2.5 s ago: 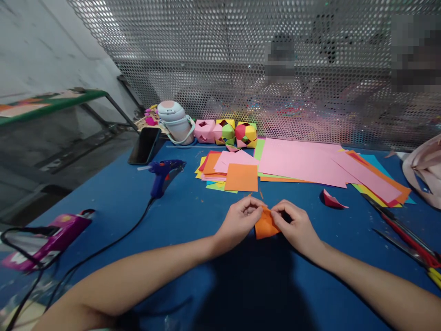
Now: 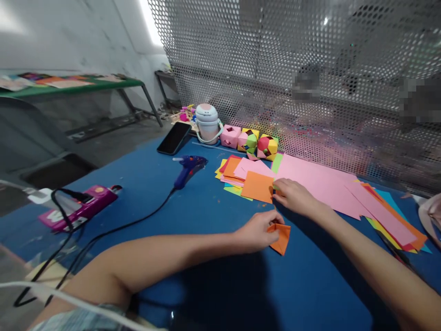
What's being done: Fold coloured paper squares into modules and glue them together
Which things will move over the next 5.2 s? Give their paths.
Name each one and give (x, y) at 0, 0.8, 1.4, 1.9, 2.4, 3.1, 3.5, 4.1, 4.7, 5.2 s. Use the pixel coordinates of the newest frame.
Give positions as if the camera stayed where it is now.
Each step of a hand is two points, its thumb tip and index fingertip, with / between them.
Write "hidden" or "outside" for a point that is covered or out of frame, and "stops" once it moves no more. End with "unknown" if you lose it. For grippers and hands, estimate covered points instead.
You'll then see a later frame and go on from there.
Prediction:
folded orange paper module: (280, 238) (283, 241) (290, 231) (295, 229) (292, 225) (292, 225) (292, 225) (292, 225) (296, 218) (298, 213)
pink paper square: (258, 169) (245, 167) (248, 156) (244, 155) (248, 171) (248, 170) (244, 168) (256, 213) (250, 171) (253, 196)
left hand: (276, 233)/(283, 230) (281, 240)/(288, 233) (282, 233)/(287, 222) (284, 239)/(291, 224) (276, 233)/(285, 236) (281, 260)/(280, 258) (277, 258)/(279, 261) unknown
right hand: (276, 195)/(272, 189) (249, 161)/(251, 164) (257, 143)/(254, 150) (249, 147)/(247, 151) (251, 189)/(248, 180) (250, 189)/(248, 179) (245, 173)/(246, 176) (279, 240)/(269, 238) (265, 192)/(258, 190) (283, 239)/(279, 217)

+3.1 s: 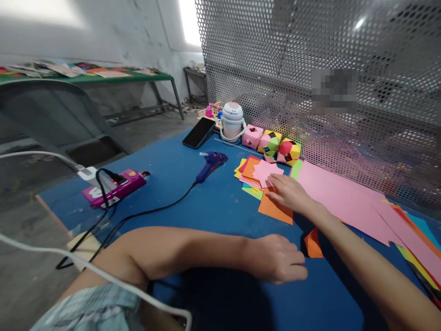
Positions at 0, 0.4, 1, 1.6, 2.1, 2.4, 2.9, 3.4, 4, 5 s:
folded orange paper module: (313, 245) (313, 245) (313, 245) (318, 235) (321, 229) (323, 226) (324, 231) (325, 237) stops
pink paper square: (268, 174) (266, 171) (284, 222) (273, 176) (274, 202) (286, 218) (312, 254) (294, 257) (288, 254) (287, 254)
right hand: (268, 193)/(267, 183) (266, 177)/(266, 179) (302, 255)/(291, 250) (287, 199)/(280, 196) (301, 253)/(299, 228) (319, 232)/(317, 213) (322, 238)/(323, 223) (307, 265)/(297, 263) (298, 275)/(286, 270) (294, 282)/(285, 277)

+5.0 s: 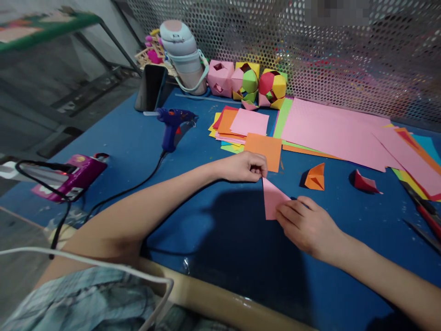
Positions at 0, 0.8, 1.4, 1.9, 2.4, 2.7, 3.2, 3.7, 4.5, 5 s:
pink paper square: (274, 200) (280, 198) (281, 204) (271, 192) (280, 201) (284, 202) (288, 208) (295, 202) (307, 206) (297, 200)
left hand: (256, 176)/(264, 182) (276, 211)/(279, 206) (263, 195)/(265, 197) (275, 223)/(276, 221) (272, 222)/(273, 224) (282, 225)/(278, 217) (282, 217)/(285, 200) (277, 201)/(277, 204) (295, 220)/(289, 216) (276, 195)/(282, 194)
right hand: (283, 221)/(276, 219) (289, 233)/(278, 224) (289, 230)/(274, 219) (283, 204)/(266, 186) (336, 241)/(306, 217) (339, 237)/(317, 223) (309, 213)/(303, 205) (312, 202)/(315, 178) (302, 214)/(314, 177) (309, 199)/(305, 187)

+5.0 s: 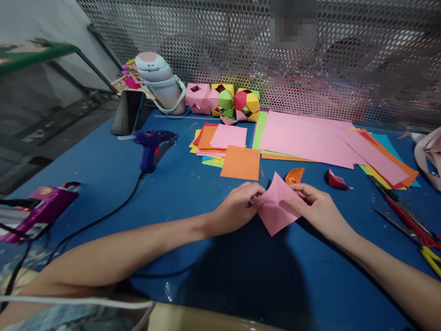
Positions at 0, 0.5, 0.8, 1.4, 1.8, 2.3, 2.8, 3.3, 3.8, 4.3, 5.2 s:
pink paper square: (278, 204) (274, 215) (270, 217) (268, 215) (266, 216) (266, 215) (266, 215) (266, 215) (270, 212) (273, 217) (271, 213)
left hand: (258, 202)/(263, 201) (258, 195)/(263, 199) (255, 193)/(259, 200) (255, 194)/(258, 200) (250, 193)/(253, 199) (249, 194)/(252, 200) (249, 193)/(252, 201) (247, 194)/(252, 200) (269, 236)/(276, 241) (259, 215)/(260, 208) (265, 255)/(265, 250)
right hand: (287, 202)/(283, 191) (288, 205)/(288, 211) (285, 217)/(275, 217) (282, 222)/(276, 223) (282, 230)/(273, 229) (281, 234)/(273, 233) (282, 237)/(274, 237) (281, 240)/(272, 237) (281, 246)/(274, 245) (283, 247)/(268, 236) (284, 246)/(268, 235)

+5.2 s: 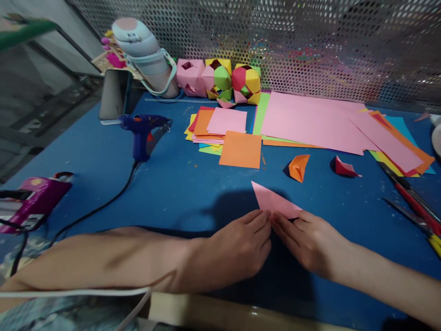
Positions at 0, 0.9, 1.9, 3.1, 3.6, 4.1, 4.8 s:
pink paper square: (274, 202) (272, 204) (272, 203) (280, 200) (281, 203) (285, 209) (281, 209)
left hand: (267, 245)/(267, 239) (271, 244)/(266, 246) (272, 243)/(266, 244) (282, 220)/(267, 196) (279, 218)/(283, 195) (267, 197)/(266, 208) (272, 196)/(279, 192)
right hand: (287, 235)/(270, 224) (308, 220)/(289, 212) (315, 223)/(289, 204) (297, 207)/(290, 201) (295, 209)/(289, 195) (299, 199)/(299, 186) (298, 201)/(306, 172)

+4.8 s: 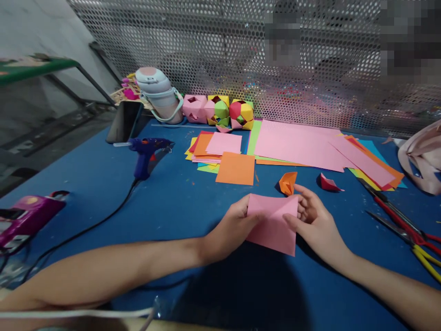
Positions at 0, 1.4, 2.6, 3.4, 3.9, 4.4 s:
pink paper square: (272, 222) (276, 233) (275, 238) (273, 239) (275, 234) (273, 232)
left hand: (264, 210)/(270, 206) (271, 219)/(278, 226) (270, 220)/(277, 227) (272, 222)/(281, 226) (273, 219)/(284, 224) (271, 213)/(282, 226)
right hand: (287, 214)/(293, 187) (281, 228)/(280, 221) (285, 222)/(275, 227) (289, 227)/(273, 228) (282, 222)/(276, 216) (281, 220)/(279, 219)

